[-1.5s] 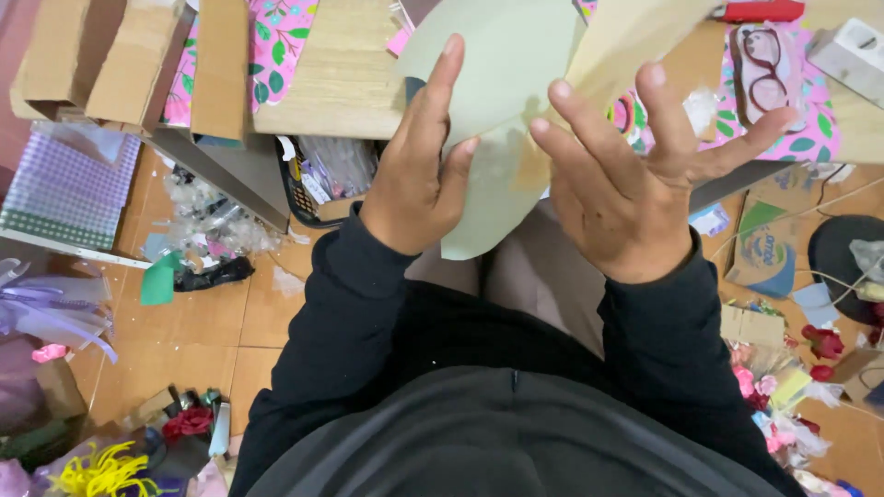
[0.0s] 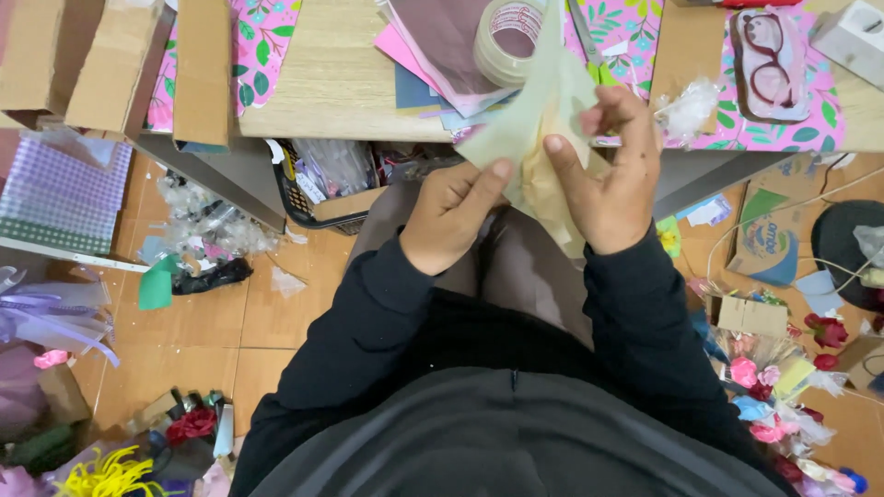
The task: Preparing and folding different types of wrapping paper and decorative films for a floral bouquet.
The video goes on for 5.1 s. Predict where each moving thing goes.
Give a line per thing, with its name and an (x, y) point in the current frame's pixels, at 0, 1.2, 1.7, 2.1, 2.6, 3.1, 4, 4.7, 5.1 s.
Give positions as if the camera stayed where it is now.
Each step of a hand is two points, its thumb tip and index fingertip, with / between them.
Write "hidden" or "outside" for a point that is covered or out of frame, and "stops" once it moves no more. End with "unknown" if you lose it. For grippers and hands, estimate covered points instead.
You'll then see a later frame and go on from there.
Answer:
pale green wrapping sheet: (525, 117) (510, 130) (457, 126) (429, 107) (434, 150) (389, 152) (240, 39) (275, 44) (275, 44)
beige wrapping sheet: (559, 173) (500, 258) (499, 211) (506, 179) (530, 186) (674, 153) (643, 167) (590, 178) (595, 162)
left hand: (500, 172)/(514, 195) (484, 162)/(488, 199) (399, 129)/(422, 146) (389, 129)/(411, 127) (373, 133)/(395, 121) (275, 118)/(300, 111) (250, 91)/(266, 97) (521, 142)/(508, 104) (565, 176)/(562, 164)
right hand: (554, 142)/(599, 95) (505, 205)/(513, 201) (539, 228)/(543, 217) (561, 231)/(562, 172) (546, 181)/(623, 90) (694, 141)/(806, 71) (666, 154)/(747, 85) (607, 178)/(682, 106) (606, 191)/(688, 107)

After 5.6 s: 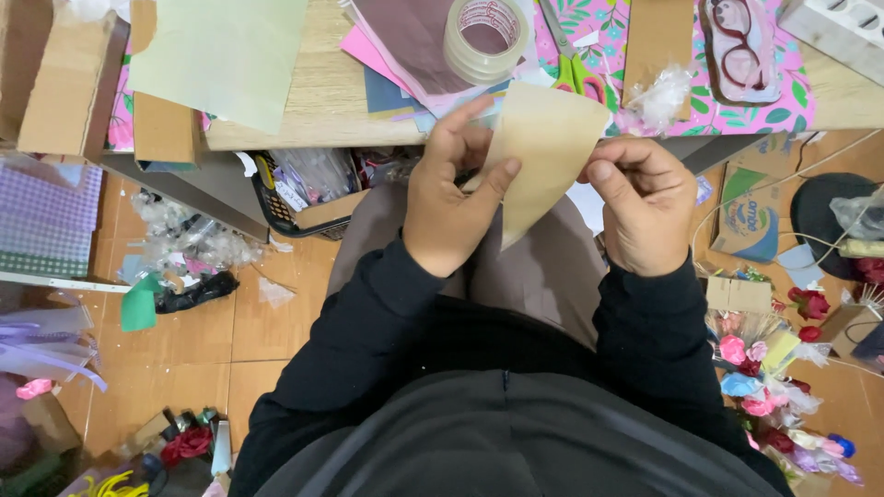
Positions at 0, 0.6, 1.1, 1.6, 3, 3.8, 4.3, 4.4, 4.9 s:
beige wrapping sheet: (541, 152) (530, 176) (522, 160) (571, 179) (489, 228) (503, 173) (497, 217) (490, 215) (303, 34)
left hand: (523, 163)/(486, 96) (555, 175)/(543, 118) (559, 186)/(534, 184) (535, 206)/(507, 211) (435, 186)/(423, 180) (416, 158)/(398, 166) (436, 201)/(456, 197) (419, 189)/(440, 176) (271, 121)/(258, 88)
right hand: (592, 166)/(597, 161) (564, 184)/(569, 174) (565, 185)/(571, 178) (620, 164)/(628, 159) (672, 127)/(696, 89) (614, 160)/(621, 150) (592, 195)/(590, 181) (595, 171)/(594, 152) (812, 368)/(703, 275)

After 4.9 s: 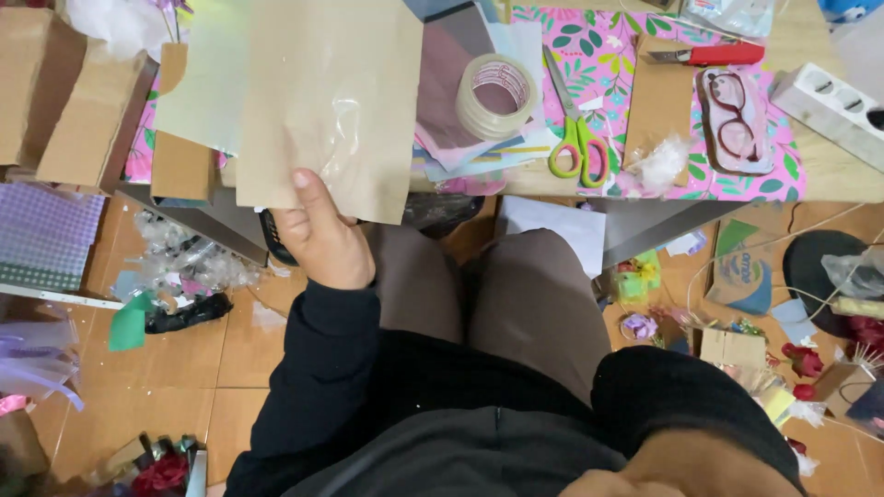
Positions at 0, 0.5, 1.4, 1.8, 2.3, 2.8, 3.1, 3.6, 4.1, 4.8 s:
pale green wrapping sheet: (204, 83) (204, 83) (204, 83) (264, 106) (307, 164) (433, 309) (464, 356) (481, 406) (462, 375) (457, 316)
beige wrapping sheet: (331, 104) (445, 82) (445, 99) (416, 134) stops
roll of clear tape: (496, 97) (517, 116) (512, 100) (504, 90) (484, 111) stops
left hand: (291, 172)/(282, 140) (465, 153)/(474, 114) (504, 178)/(487, 147) (248, 140)/(208, 170) (341, 189)/(335, 159) (405, 307)/(444, 180) (465, 269)/(495, 228) (484, 291)/(518, 263) (496, 274)/(493, 274) (401, 218)/(404, 220)
right hand: (797, 472)/(694, 368) (539, 168)/(537, 101) (514, 146)/(511, 112) (524, 145)/(510, 103) (511, 176)/(528, 139) (473, 254)/(516, 208) (503, 287)/(551, 226) (541, 288)/(549, 270) (532, 279)/(543, 280) (606, 312)/(615, 319)

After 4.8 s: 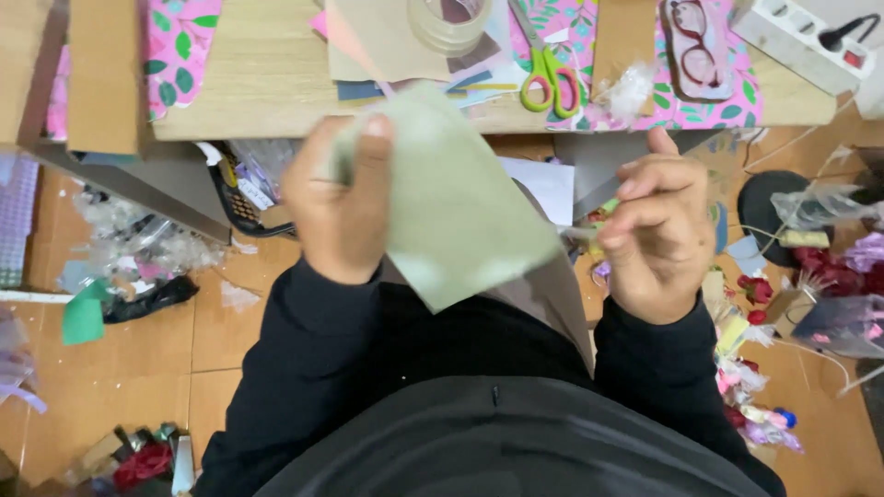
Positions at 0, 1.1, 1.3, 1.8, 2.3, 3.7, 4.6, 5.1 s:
pale green wrapping sheet: (456, 200) (373, 139) (395, 139) (437, 161) (447, 128) (426, 127) (429, 160) (424, 198)
left hand: (378, 128)/(382, 135) (277, 145)/(293, 123) (299, 134)/(322, 123) (452, 284)/(459, 125) (461, 169)/(489, 156) (402, 172)/(422, 134) (301, 138)/(369, 110) (262, 150)/(299, 101)
right hand: (599, 220)/(608, 228) (681, 86)/(715, 53) (523, 214)/(592, 135) (534, 180)/(544, 182) (482, 197)/(502, 183) (646, 120)/(641, 111) (517, 146)/(520, 116) (491, 179)/(503, 160)

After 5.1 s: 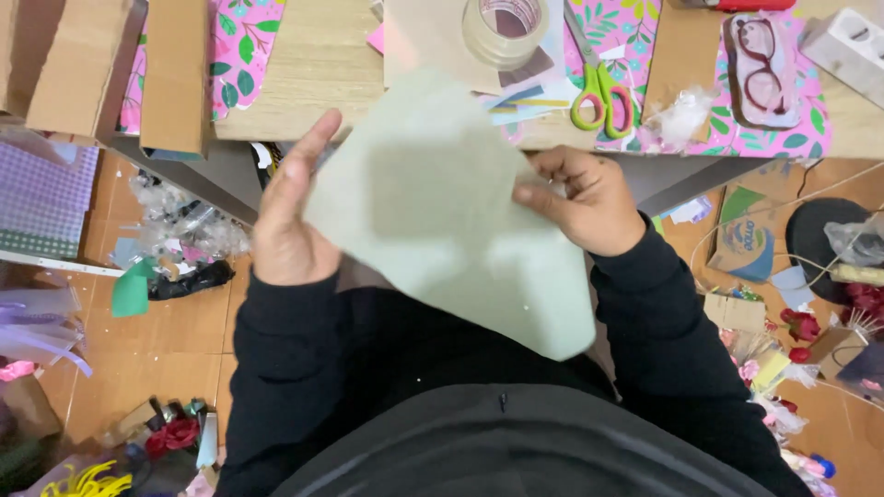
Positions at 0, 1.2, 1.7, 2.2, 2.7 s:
pale green wrapping sheet: (449, 214) (403, 16) (445, 35) (445, 17) (447, 31)
roll of clear tape: (506, 28) (523, 16) outside (485, 32) (489, 43)
left hand: (294, 163)/(332, 114) (331, 47)/(319, 31) (393, 45)/(399, 35) (384, 26)/outside (217, 123)/(143, 95)
right hand: (517, 196)/(529, 177) (506, 91)/(506, 43) (565, 42)/(594, 25) (476, 94)/(478, 48) (488, 88)/(494, 40)

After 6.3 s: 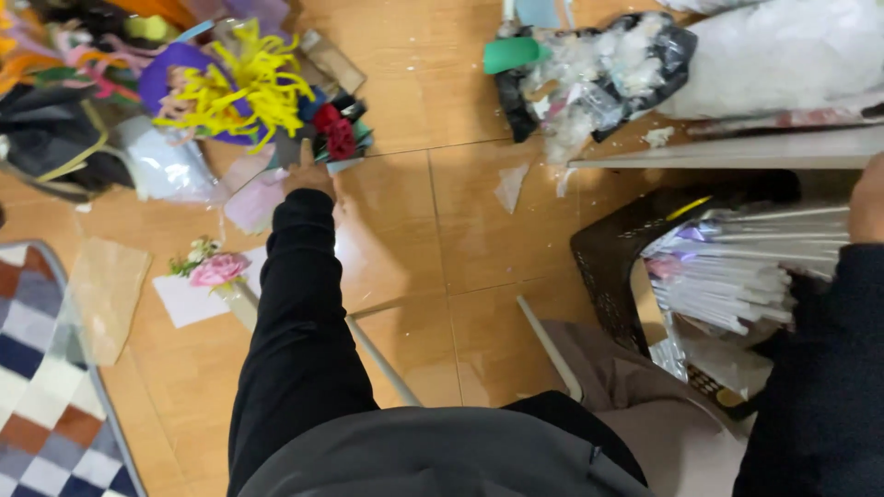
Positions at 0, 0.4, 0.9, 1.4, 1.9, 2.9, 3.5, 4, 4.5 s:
wrapped red rose bouquet: (326, 135) (325, 155) (335, 183) (534, 237) (640, 258) outside outside outside outside
left hand: (325, 182)/(319, 169) (312, 193)/(296, 167) (313, 212)/(307, 211) (491, 267)/(497, 247) (579, 282)/(609, 264) (771, 454)/(821, 480) outside outside outside

